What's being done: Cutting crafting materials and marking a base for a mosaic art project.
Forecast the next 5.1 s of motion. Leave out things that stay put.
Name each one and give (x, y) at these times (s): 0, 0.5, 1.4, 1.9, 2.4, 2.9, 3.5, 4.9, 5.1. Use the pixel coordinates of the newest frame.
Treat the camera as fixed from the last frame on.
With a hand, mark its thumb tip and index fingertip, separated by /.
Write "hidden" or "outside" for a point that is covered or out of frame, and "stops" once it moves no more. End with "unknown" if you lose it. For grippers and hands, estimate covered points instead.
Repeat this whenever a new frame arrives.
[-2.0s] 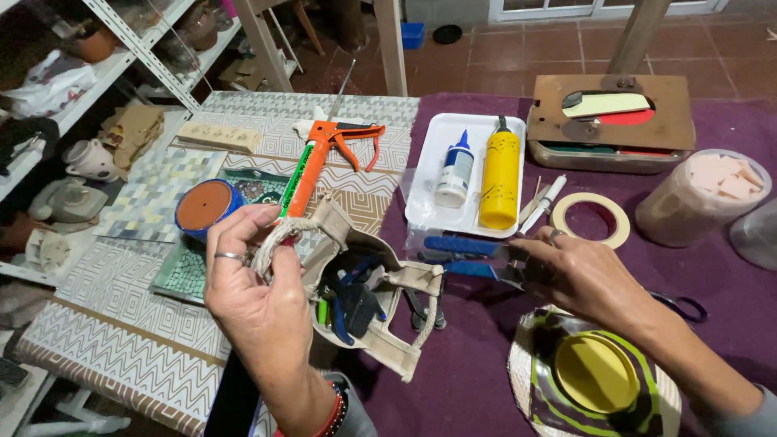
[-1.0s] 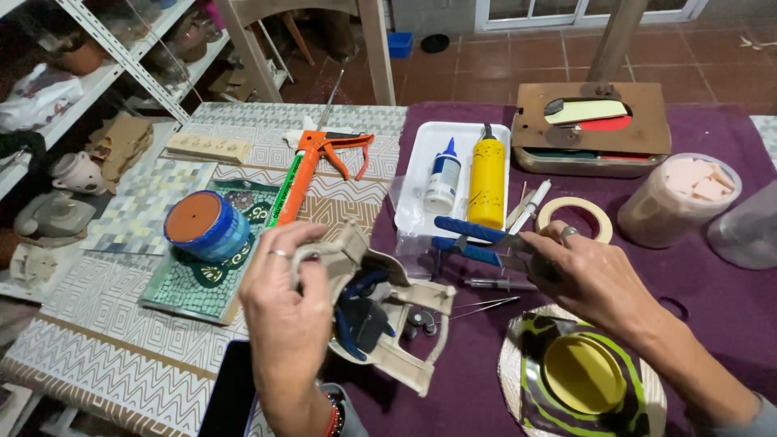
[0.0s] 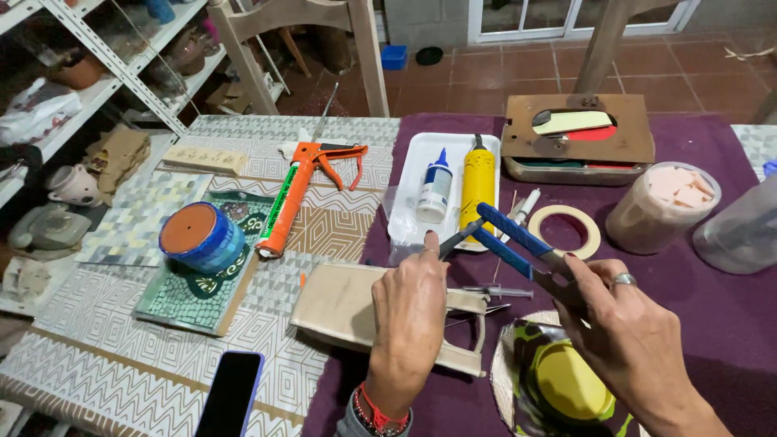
beige canvas tool bag: (358, 310) (396, 325) (343, 302) (353, 294) (365, 323) (366, 325) (340, 316) (367, 320) (350, 309)
pliers with bright blue handles: (524, 249) (546, 261) hidden hidden hidden hidden hidden hidden hidden
metal tweezers: (486, 312) (486, 312) (486, 312) (486, 312) (486, 312) (486, 312) (486, 312) (415, 307) hidden
black marker pen: (459, 238) (441, 271) stops
left hand: (442, 265)/(423, 236) (409, 274)/(383, 237) (375, 272)/(365, 247) (323, 264)/(311, 240) (313, 270)/(298, 246) (317, 272)/(303, 248) (323, 273)/(311, 248) (332, 266)/(319, 236) (328, 266)/(317, 238)
right hand: (568, 311)/(571, 252) (590, 317)/(585, 265) (360, 326)/(366, 307) (361, 348)/(350, 321) (532, 304)/(520, 289) (541, 296)/(530, 283) (374, 324)/(360, 302) (457, 330)/(447, 310) (394, 319)/(377, 289)

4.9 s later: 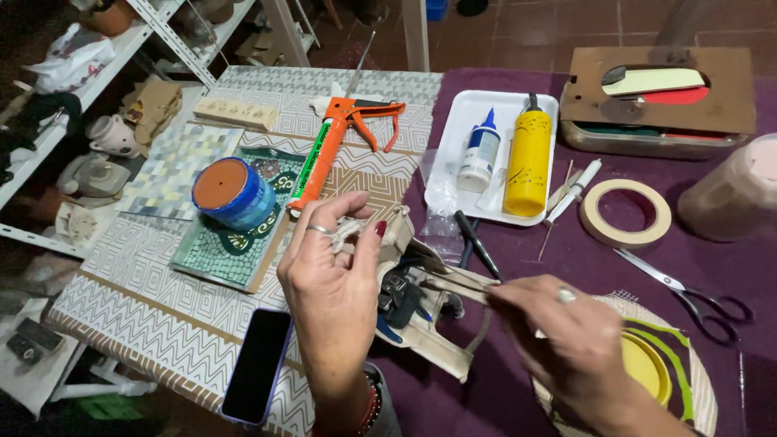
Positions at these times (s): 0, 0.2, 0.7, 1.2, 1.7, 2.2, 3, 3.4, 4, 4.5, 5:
beige canvas tool bag: (407, 291) (388, 278) (367, 270) (413, 286) (418, 296) (378, 268) (360, 266) (363, 219) (367, 231) (371, 243) (371, 243)
black-handled scissors: (682, 293) (682, 293) (682, 272) (714, 285) (485, 291) (458, 279) (408, 256) hidden hidden hidden hidden
black marker pen: (477, 244) (477, 244) (477, 244) (477, 244) (477, 244) (477, 244) (477, 244) (477, 244) (477, 244) (489, 232) (678, 356)
left hand: (376, 232)/(365, 199) (370, 232)/(362, 200) (344, 224)/(326, 193) (391, 232)/(382, 208) (399, 240)/(389, 205) (344, 233)/(336, 206) (368, 241)/(350, 208) (374, 244)/(370, 207) (370, 308)/(379, 282) (456, 272)/(478, 234) (597, 343)/(612, 329)
right hand: (502, 311)/(495, 289) (433, 293)/(417, 261) (676, 288)/(688, 262) (728, 304)/(731, 289) (495, 312)/(496, 291) (395, 308)/(391, 257) (375, 280)/(355, 274) (364, 270)/(358, 261) (453, 289)/(443, 278) (510, 262)/(517, 257) (656, 345)/(633, 344)

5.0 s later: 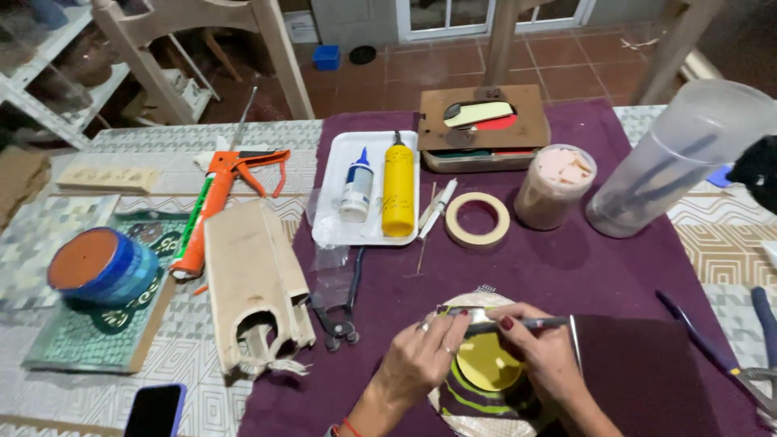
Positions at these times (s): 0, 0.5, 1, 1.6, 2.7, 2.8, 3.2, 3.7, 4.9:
black marker pen: (516, 324) (549, 344) (550, 334) (542, 351) (501, 347) (508, 358) (518, 342) (562, 326) (573, 350)
small black marker cap: hidden (465, 344) (463, 345) (470, 346) hidden hidden hidden hidden (422, 307)
left hand: (455, 330)/(461, 314) (460, 345)/(455, 334) (459, 345)/(454, 328) (457, 343)/(458, 329) (481, 387)/(491, 409) (469, 382)/(478, 392) (473, 358)/(466, 343) (451, 337)/(445, 324) (422, 319)/(424, 295)
right hand: (506, 320)/(492, 324) (534, 336)/(536, 361) (542, 319)/(544, 345) (525, 332)/(521, 363) (486, 367)/(479, 347) (488, 368)/(490, 344) (518, 341)/(496, 339) (571, 316)/(549, 321) (542, 361)/(546, 345)

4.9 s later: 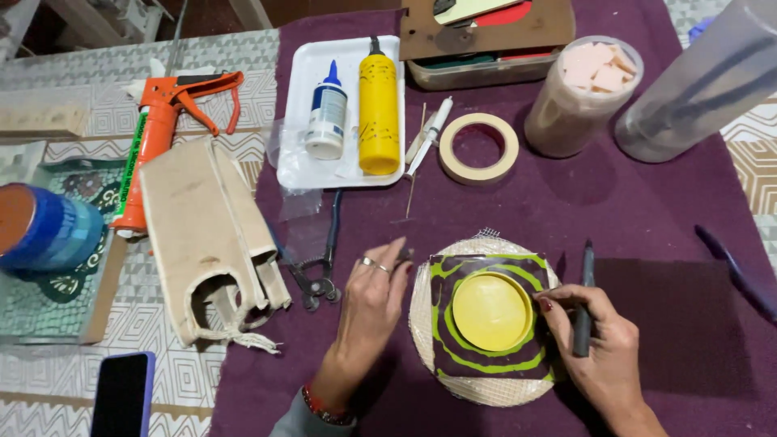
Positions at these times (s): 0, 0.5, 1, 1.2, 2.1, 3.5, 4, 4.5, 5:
black marker pen: (584, 299) (581, 299) (584, 297) (591, 292) (579, 291) (576, 286) (618, 306) (481, 412) (475, 406)
small black marker cap: (406, 254) (399, 250) (393, 247) stops
left hand: (406, 268)/(406, 240) (386, 253)/(371, 230) (398, 263)/(399, 239) (450, 312)/(455, 292) (459, 326)/(466, 316) (491, 343)/(506, 331) (494, 337)/(490, 337) (497, 335)/(490, 326) (490, 330)/(486, 336)
right hand: (545, 311)/(551, 293) (543, 312)/(551, 292) (547, 307)/(551, 290) (549, 304)/(557, 287) (535, 312)/(545, 289) (531, 314)/(543, 287) (584, 318)/(588, 275) outside/(484, 429) (473, 425)/(470, 401)

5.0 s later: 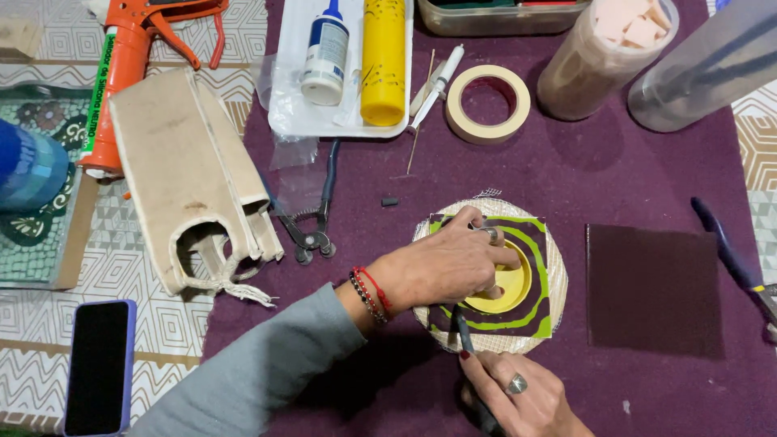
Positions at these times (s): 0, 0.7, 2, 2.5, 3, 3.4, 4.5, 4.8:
black marker pen: (471, 362) (638, 315) (608, 301) (555, 393) (476, 371) (467, 370) (463, 361) (451, 354)
left hand: (490, 290)/(485, 296) (487, 278)/(484, 282) (491, 322)/(505, 300) (485, 295)/(491, 301) (487, 287)/(484, 279) (469, 304)/(474, 287) (486, 284)/(478, 281) (484, 274)/(477, 283)
right hand: (468, 379)/(466, 357) (583, 325)/(603, 317) (569, 304)/(580, 308) (537, 412)/(545, 366) (476, 388)/(469, 370) (471, 387)/(465, 370) (455, 368)/(454, 352) (445, 359)/(445, 345)

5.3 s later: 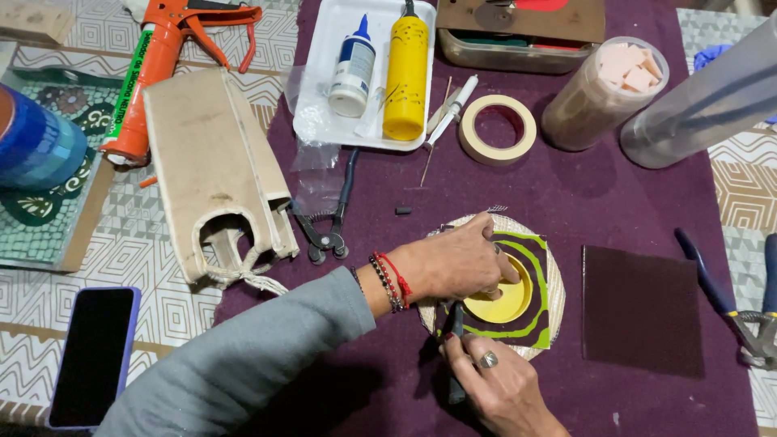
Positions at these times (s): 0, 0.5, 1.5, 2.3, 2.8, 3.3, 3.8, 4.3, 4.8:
black marker pen: (456, 348) (461, 353) (478, 368) (497, 376) (511, 381) (530, 375) (557, 363) (577, 345) (585, 332)
left hand: (492, 288)/(485, 293) (493, 290)/(484, 294) (491, 293)/(486, 298) (493, 293)/(484, 298) (492, 296)/(489, 298) (494, 298)/(490, 297) (490, 297)/(483, 305) (487, 300)/(487, 307) (494, 304)/(492, 311)
right hand: (457, 355)/(450, 338) (457, 358)/(457, 340) (469, 368)/(472, 354) (486, 375)/(489, 361) (499, 381)/(500, 367) (516, 376)/(519, 364) (541, 362)/(541, 353) (563, 346)/(558, 337) (572, 331)/(565, 328)

